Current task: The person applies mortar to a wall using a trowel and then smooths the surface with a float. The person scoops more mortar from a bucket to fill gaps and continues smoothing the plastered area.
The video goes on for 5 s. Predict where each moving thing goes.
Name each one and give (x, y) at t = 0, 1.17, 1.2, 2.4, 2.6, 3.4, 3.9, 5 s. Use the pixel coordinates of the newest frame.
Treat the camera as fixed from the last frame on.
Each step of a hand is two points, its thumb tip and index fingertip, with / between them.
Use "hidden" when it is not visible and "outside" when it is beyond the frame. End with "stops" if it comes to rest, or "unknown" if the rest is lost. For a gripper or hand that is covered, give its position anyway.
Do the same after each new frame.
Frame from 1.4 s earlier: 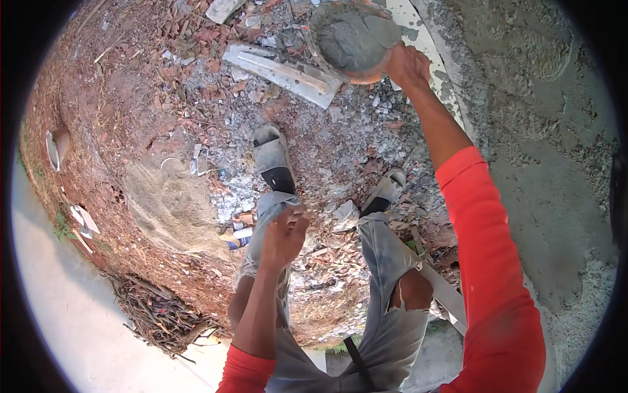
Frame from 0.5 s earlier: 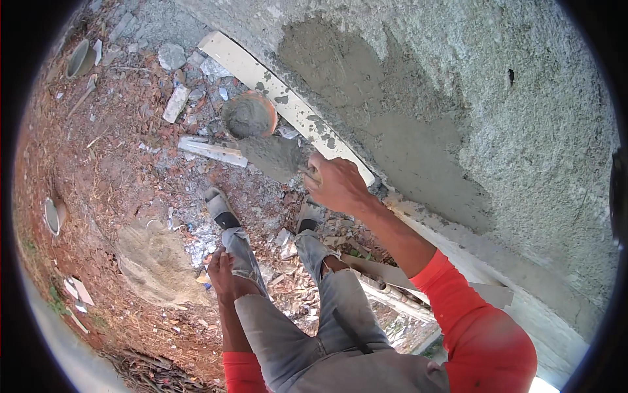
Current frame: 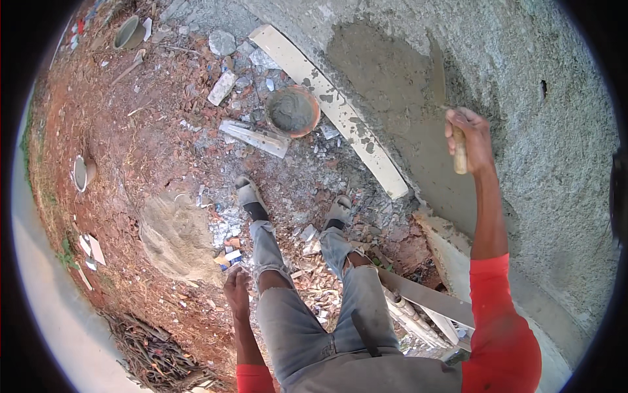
pointed trowel with wooden handle: (444, 96) (225, 175) (225, 175) (217, 90) (193, 91) (195, 107) (207, 93) (210, 106)
long white plastering float: (254, 138) (254, 138) (254, 138) (361, 108) (450, 161) (462, 126) (439, 96) (400, 131)
left hand: (241, 269)/(242, 264) (234, 187)/(234, 191) (234, 186)/(234, 190) (207, 111)/(209, 100) (192, 108)/(194, 101) (201, 127)/(200, 124) (211, 110)/(210, 107) (207, 130)/(204, 124)
right hand: (440, 110)/(443, 122) (271, 164)/(274, 149) (268, 160)/(271, 145) (363, 147)/(371, 143) (428, 166)/(431, 164) (444, 140)/(445, 140) (429, 114)/(434, 117) (397, 144)/(404, 144)

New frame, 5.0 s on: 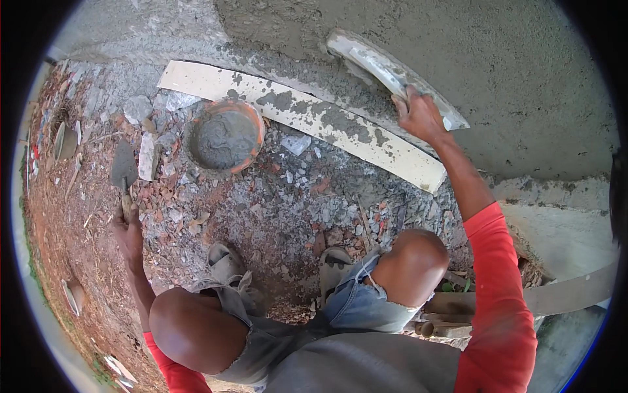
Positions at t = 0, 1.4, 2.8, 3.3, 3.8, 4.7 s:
pointed trowel with wooden handle: (124, 177) (107, 230) (109, 224) (110, 200) (111, 202) (120, 255)
long white plastering float: (394, 77) outside (319, 34) (318, 41) (346, 67) (413, 108)
left hand: (130, 210)/(128, 204) (120, 243)/(113, 236) (123, 243)/(120, 239) (119, 223)/(119, 220) (120, 224)/(120, 221) (131, 263)/(124, 261)
right hand: (402, 99)/(412, 94) outside/(443, 12) (331, 48)/(348, 43) (318, 49)/(332, 39) (351, 79)/(365, 72) (419, 127)/(430, 122)

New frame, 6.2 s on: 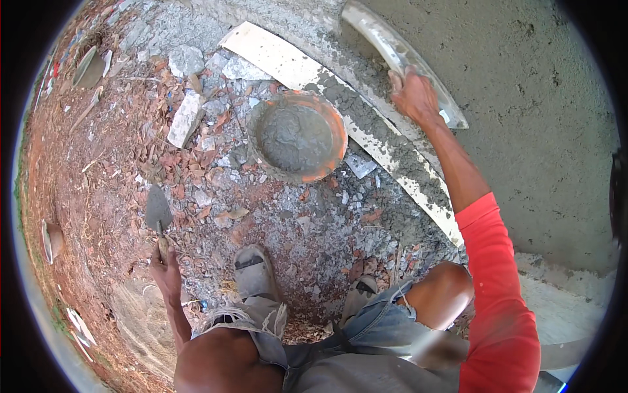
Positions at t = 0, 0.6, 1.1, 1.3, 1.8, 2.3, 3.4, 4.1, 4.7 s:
pointed trowel with wooden handle: (159, 221) (151, 249) (140, 205) (148, 164) (164, 158) (130, 203) (200, 78) (170, 69) (154, 75)
long white plastering float: (403, 62) (467, 153) (457, 145) (486, 116) (447, 37) (522, 134) (592, 149) (599, 135) (600, 157)
left hand: (171, 245)/(168, 240) (163, 268)/(159, 262) (154, 228)/(147, 219) (159, 204)/(152, 191) (173, 194)/(168, 185) (145, 222)/(137, 214) (190, 125)/(181, 106) (170, 121)/(162, 103) (162, 120)/(153, 98)
right hand: (390, 79)/(403, 79) (466, 172)/(476, 166) (453, 161)/(463, 155) (481, 135)/(488, 132) (434, 49)/(444, 56) (507, 170)/(511, 168) (580, 170)/(570, 171) (587, 150)/(579, 152) (588, 149)/(579, 154)

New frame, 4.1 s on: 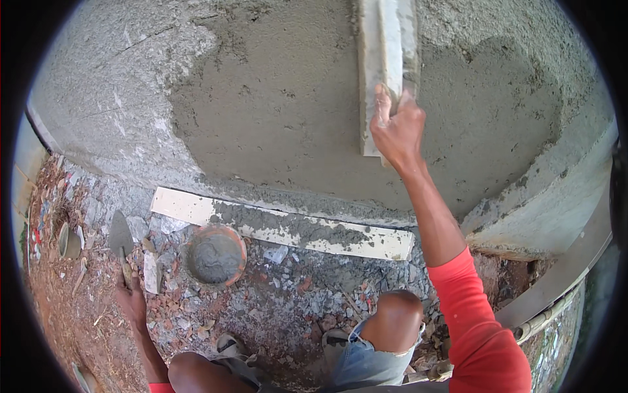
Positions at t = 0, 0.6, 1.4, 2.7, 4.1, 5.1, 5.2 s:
pointed trowel with wooden handle: (122, 246) (115, 251) (128, 222) (104, 237) (119, 320) (138, 308) (136, 314)
long white plastering float: (390, 64) (408, 77) (325, 60) (276, 104) (256, 136) (319, 187) (319, 190)
left hand: (134, 276)/(126, 266) (129, 276)/(120, 265) (136, 258)/(129, 247) (114, 264)/(106, 256) (132, 331)/(125, 327) (149, 322)/(145, 319) (145, 329)/(141, 325)
right hand: (385, 95)/(391, 103) (383, 93)/(391, 104) (332, 88)/(347, 93) (289, 128)/(310, 116) (266, 165)/(276, 156) (320, 201)/(327, 187) (322, 206)/(329, 192)

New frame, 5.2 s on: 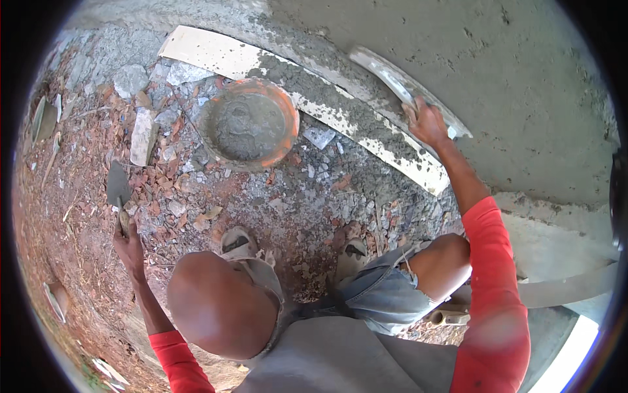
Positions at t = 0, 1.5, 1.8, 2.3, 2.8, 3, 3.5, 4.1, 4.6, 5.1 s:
pointed trowel with wooden handle: (119, 196) (224, 107) (274, 101) (278, 72) (271, 140) (272, 135) (264, 148) (266, 135) (202, 83) (273, 101)
long white plastering float: (409, 90) (355, 207) stops
left hand: (130, 216)/(124, 209) (220, 192)/(222, 179) (195, 198)/(197, 191) (207, 207)/(217, 216) (244, 151)/(244, 154) (237, 145)/(234, 143) (234, 153)/(226, 137) (224, 154)/(222, 147) (213, 239)/(218, 234) (213, 201)/(221, 210)
right hand: (406, 108)/(416, 97) (256, 146)/(260, 122) (312, 110)/(299, 88) (309, 78)/(302, 73) (302, 134)/(300, 124) (309, 143)/(305, 131) (300, 154)/(298, 144) (290, 149)/(301, 153) (236, 58)/(260, 72) (306, 105)/(307, 95)

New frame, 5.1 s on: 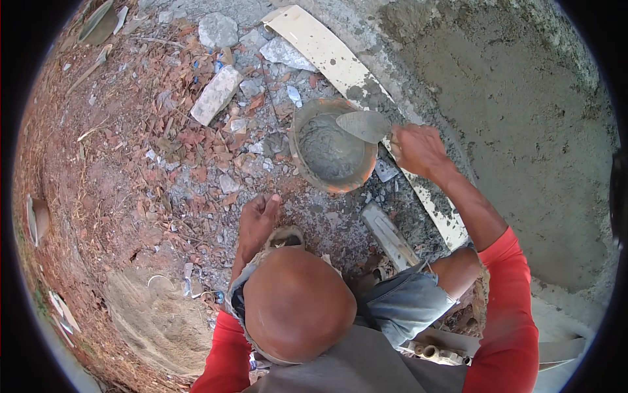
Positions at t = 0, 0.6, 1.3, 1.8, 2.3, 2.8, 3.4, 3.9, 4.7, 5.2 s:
pointed trowel with wooden handle: (371, 129) (345, 107) (351, 153) (352, 155) (446, 113) (334, 155) (407, 202) (445, 165) (367, 112) (395, 77)
left hand: (277, 196)/(279, 206) (250, 234)/(249, 227) (268, 196)/(269, 192) (234, 226)/(234, 222) (234, 231)/(236, 229) (259, 209)/(259, 205) (245, 214)/(244, 210) (261, 207)/(259, 201) (177, 163)/(183, 147) (214, 102)/(209, 81)
right hand: (400, 145)/(402, 138) (381, 127)/(383, 126) (371, 172)/(374, 168) (378, 180)/(381, 173) (459, 132)/(453, 137) (366, 159)/(366, 155) (435, 213)/(433, 214) (461, 189)/(462, 192) (406, 130)/(410, 136) (432, 88)/(438, 94)

